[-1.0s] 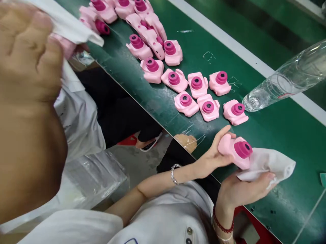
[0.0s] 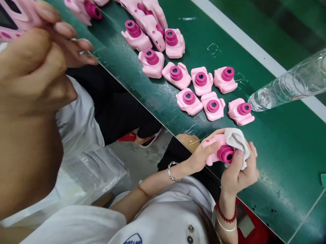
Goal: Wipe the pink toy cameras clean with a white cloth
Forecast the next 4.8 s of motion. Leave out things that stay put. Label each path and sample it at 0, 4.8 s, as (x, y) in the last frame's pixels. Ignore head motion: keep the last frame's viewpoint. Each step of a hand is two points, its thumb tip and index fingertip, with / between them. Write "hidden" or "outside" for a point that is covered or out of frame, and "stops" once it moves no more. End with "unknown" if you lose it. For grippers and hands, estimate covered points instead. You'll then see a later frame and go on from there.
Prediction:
pink toy camera: (219, 150) (228, 153)
white cloth: (238, 144) (246, 170)
left hand: (220, 141)/(236, 133) (223, 165)/(231, 122)
right hand: (240, 152)/(238, 143) (254, 169)/(248, 160)

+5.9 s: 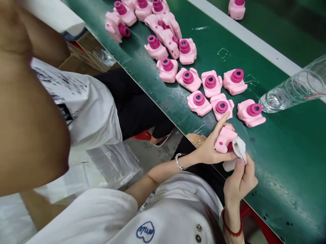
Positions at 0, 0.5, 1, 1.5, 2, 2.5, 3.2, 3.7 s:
pink toy camera: (226, 140) (235, 145) (242, 144) (239, 149) (233, 148) (234, 153) (237, 156) (228, 151)
white cloth: (237, 152) (281, 165) (250, 179) (270, 163) (240, 145) (250, 152) (268, 171) (244, 169)
left hand: (243, 160)/(234, 112) (238, 123)/(245, 125) (245, 125)/(243, 129) (239, 165)/(246, 131) (243, 166)/(242, 130) (241, 169)/(247, 136) (238, 181)/(245, 143) (231, 173)/(243, 133)
right hand: (237, 161)/(237, 149) (283, 175)/(271, 177) (247, 188)/(246, 169) (281, 168)/(281, 160) (240, 159)/(239, 143) (251, 159)/(253, 148) (279, 170)/(269, 163) (247, 159)/(244, 149)

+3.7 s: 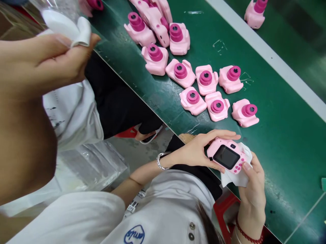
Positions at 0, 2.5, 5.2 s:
pink toy camera: (226, 156) outside hidden
pink toy camera: (246, 113) (251, 138) (240, 152)
white cloth: (238, 169) (258, 158) (278, 152)
left hand: (228, 176)/(240, 135) (243, 158)/(260, 127) (250, 166)/(252, 135)
right hand: (242, 160)/(239, 149) (267, 156)/(266, 148) (284, 157)/(267, 147)

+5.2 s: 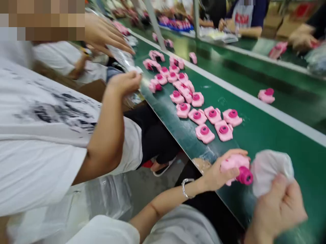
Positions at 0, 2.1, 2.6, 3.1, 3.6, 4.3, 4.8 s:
pink toy camera: (237, 169) (225, 164) (225, 166) (227, 167) (236, 160) (237, 164) (228, 161)
white cloth: (271, 171) (267, 176) (253, 169) (262, 171) (237, 171) (249, 189) (258, 183)
left hand: (240, 174)/(248, 158) (212, 142)/(237, 158) (218, 145)/(236, 159) (220, 147)/(239, 159) (228, 152)/(238, 155) (226, 148)/(246, 159) (220, 147)/(237, 154)
right hand: (273, 173)/(264, 170) (286, 180)/(282, 164) (260, 171)/(259, 161) (265, 176)/(264, 164) (235, 182)/(229, 169) (224, 184)/(226, 171) (262, 191)/(265, 180)

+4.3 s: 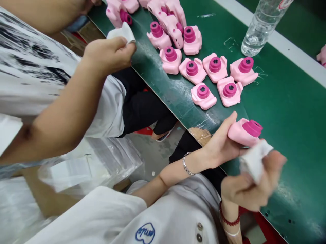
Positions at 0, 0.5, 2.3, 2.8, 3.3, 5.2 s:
pink toy camera: (244, 133) (235, 130) (244, 144) (257, 132) (261, 134) (250, 144)
white cloth: (256, 159) (268, 154) (288, 172) (253, 172) (271, 149) (277, 170)
left hand: (232, 114)/(260, 128) (226, 112)/(249, 122) (254, 128)/(252, 121) (265, 108)/(262, 113) (274, 129)/(265, 117) (248, 157)/(258, 130)
right hand: (227, 153)/(230, 140) (271, 162)/(278, 151) (285, 181)/(294, 172) (263, 179)/(262, 165) (284, 162)/(289, 149) (292, 169)/(285, 160)

